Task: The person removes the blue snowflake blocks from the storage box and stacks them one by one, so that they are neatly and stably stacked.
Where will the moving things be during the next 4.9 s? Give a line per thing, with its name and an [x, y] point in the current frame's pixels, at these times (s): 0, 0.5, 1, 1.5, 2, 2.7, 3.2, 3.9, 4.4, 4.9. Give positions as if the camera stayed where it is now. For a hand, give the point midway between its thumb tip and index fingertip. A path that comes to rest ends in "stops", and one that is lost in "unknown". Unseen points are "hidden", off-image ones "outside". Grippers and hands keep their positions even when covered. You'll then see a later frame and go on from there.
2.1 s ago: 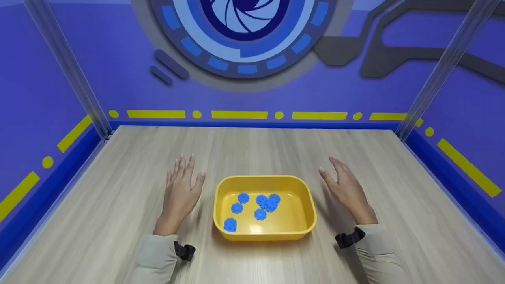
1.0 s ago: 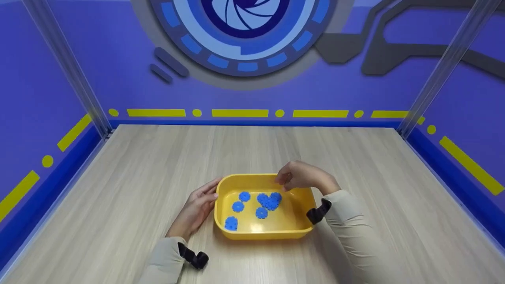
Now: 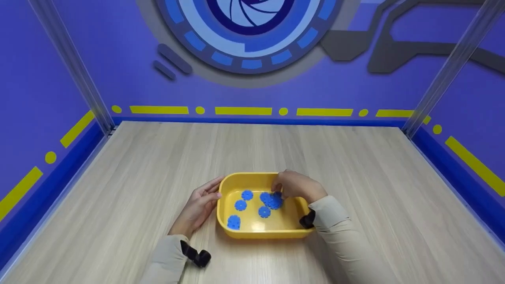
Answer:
blue snowflake block: [277, 196] [278, 198] [279, 203] [282, 197] [292, 183] [314, 178] [327, 181] [331, 191] [335, 195] [336, 195]
right hand: [281, 198] [282, 201] [284, 206] [285, 198] [294, 184] [318, 178] [331, 181] [336, 190] [339, 195] [340, 196]

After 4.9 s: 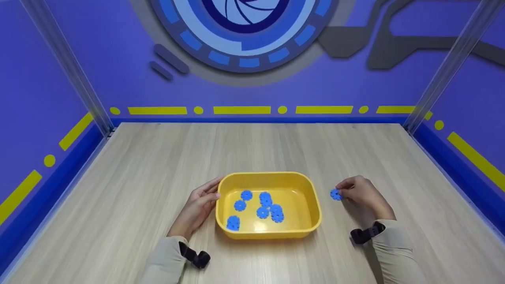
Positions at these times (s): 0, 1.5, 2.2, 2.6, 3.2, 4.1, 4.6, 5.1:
right hand: [340, 194] [338, 185] [323, 172] [306, 177] [288, 183] [269, 203] stops

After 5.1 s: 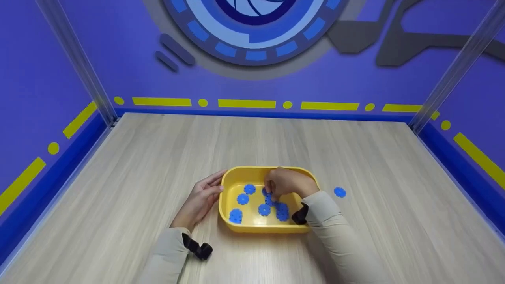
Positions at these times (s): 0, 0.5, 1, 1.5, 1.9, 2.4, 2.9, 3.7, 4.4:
blue snowflake block: [270, 200] [272, 198] [279, 187] [291, 178] [306, 174] [324, 176] [335, 181] [339, 189] [341, 191]
right hand: [275, 200] [275, 197] [281, 187] [294, 177] [310, 174] [329, 177] [339, 181] [345, 188] [346, 190]

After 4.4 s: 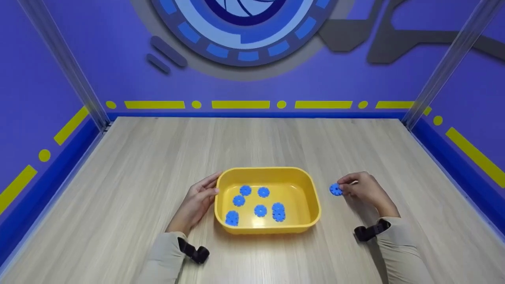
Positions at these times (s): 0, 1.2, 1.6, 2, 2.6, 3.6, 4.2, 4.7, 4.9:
right hand: [342, 188] [341, 187] [338, 182] [330, 174] [309, 170] [273, 187] [265, 197] [266, 201] [265, 202]

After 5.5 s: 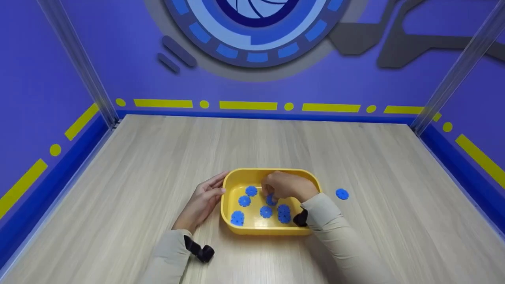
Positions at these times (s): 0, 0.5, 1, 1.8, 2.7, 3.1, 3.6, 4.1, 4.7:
blue snowflake block: [271, 200] [274, 198] [282, 191] [301, 182] [325, 179] [333, 183] [340, 189] [342, 192] [343, 193]
right hand: [274, 201] [277, 198] [284, 189] [305, 181] [330, 179] [338, 183] [345, 187] [348, 190] [348, 192]

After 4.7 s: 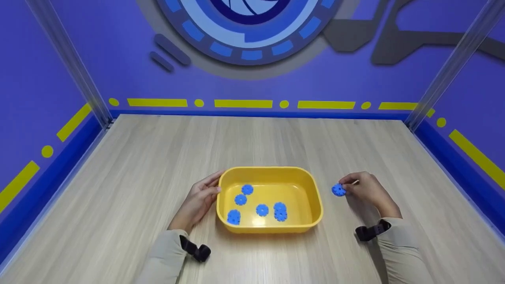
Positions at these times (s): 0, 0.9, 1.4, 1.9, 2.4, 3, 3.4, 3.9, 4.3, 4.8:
blue snowflake block: [247, 189] [247, 189] [247, 189] [247, 189] [247, 189] [247, 189] [247, 189] [247, 193] [249, 200] [251, 200]
right hand: [344, 188] [345, 185] [338, 177] [320, 171] [293, 172] [264, 184] [253, 191] [250, 197] [254, 202] [254, 200]

